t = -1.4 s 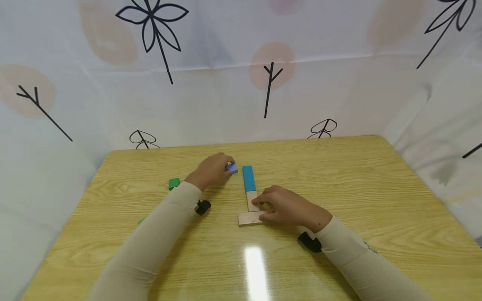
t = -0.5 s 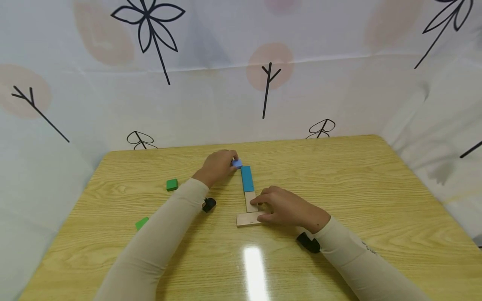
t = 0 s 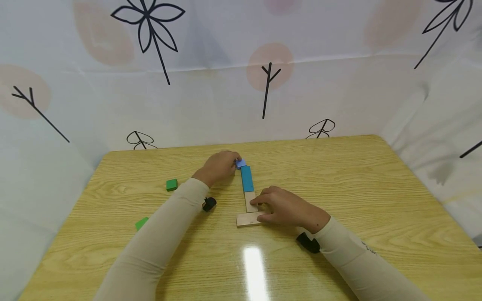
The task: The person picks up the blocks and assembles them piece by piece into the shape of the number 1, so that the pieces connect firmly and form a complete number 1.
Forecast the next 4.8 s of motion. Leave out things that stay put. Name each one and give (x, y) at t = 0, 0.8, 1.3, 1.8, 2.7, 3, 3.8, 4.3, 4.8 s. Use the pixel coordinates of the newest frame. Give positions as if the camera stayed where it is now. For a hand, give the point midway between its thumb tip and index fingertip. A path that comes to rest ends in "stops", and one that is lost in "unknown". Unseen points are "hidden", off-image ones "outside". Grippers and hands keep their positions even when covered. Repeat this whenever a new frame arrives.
left hand: (245, 163) (248, 162) (248, 163) (233, 165) (199, 173) (190, 176) (178, 185) stops

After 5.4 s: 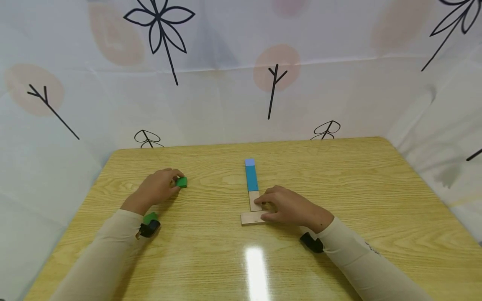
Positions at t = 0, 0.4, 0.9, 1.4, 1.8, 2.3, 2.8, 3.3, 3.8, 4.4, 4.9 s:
dark green square block: (182, 182) (186, 181) (193, 181) (203, 178) (212, 176) (224, 173) (235, 170) (237, 168) (239, 167) stops
left hand: (188, 184) (192, 183) (200, 182) (209, 178) (219, 177) (232, 174) (242, 170) (245, 168) stops

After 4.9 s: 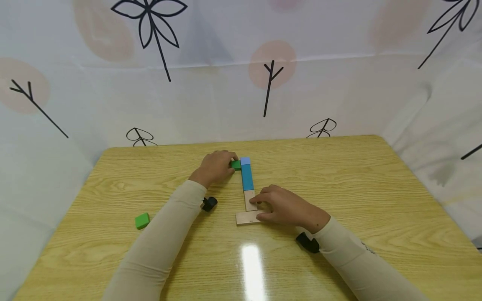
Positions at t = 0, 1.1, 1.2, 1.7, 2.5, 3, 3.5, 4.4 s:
light green square block: (142, 221) (142, 221) (142, 221) (142, 221) (142, 221) (142, 221) (139, 222) (156, 214)
left hand: (243, 165) (237, 166) (233, 168) (210, 178) (172, 203) (155, 220) (152, 222) (167, 216)

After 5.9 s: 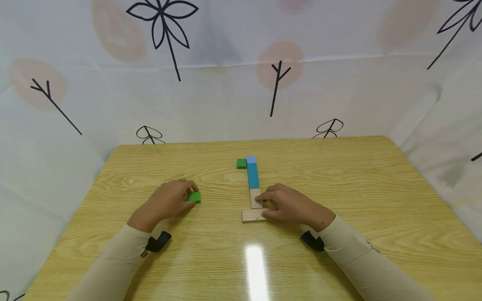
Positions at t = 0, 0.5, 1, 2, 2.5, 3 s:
light green square block: (194, 197) (206, 190) (216, 180) (230, 168) stops
left hand: (202, 200) (214, 192) (225, 182) (239, 169) stops

